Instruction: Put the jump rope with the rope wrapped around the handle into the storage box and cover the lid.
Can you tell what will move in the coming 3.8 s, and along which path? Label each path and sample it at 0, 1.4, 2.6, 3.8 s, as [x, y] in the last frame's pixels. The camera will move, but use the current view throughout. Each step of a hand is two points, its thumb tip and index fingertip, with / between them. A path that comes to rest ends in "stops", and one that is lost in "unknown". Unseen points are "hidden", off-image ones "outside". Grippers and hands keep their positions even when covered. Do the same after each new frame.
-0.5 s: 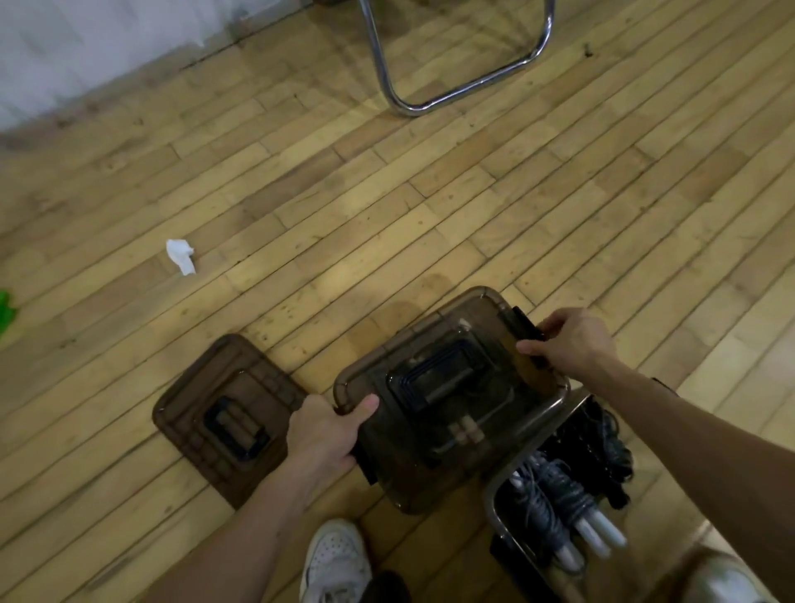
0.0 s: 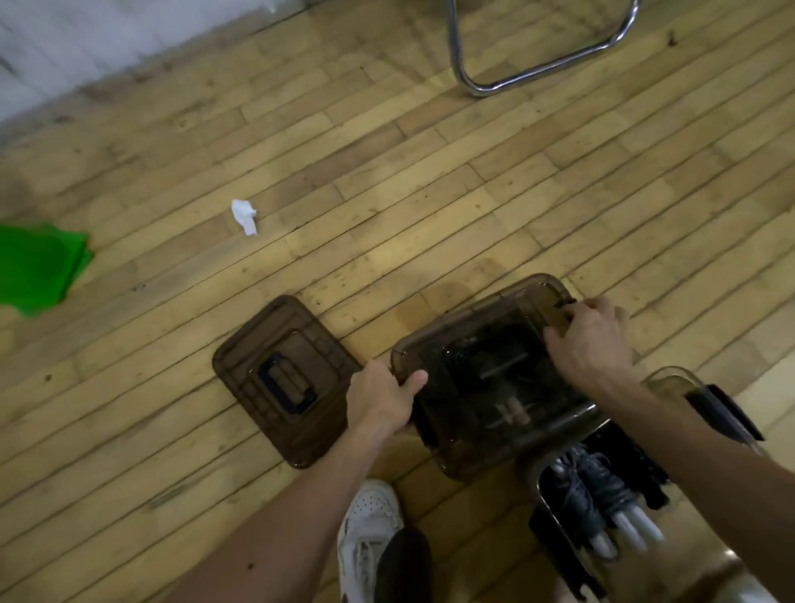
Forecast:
smoky translucent box lid with black handle: [494, 367] [476, 368] stops
smoky translucent box lid with black handle: [289, 379] [703, 367] [689, 511] [691, 506]
left hand: [423, 367]/[405, 388] [584, 357]/[561, 326] [690, 443]/[644, 391] [620, 594]/[623, 561]
right hand: [543, 328]/[560, 315] outside/[785, 478] [755, 539]/[772, 559] outside/[627, 583]

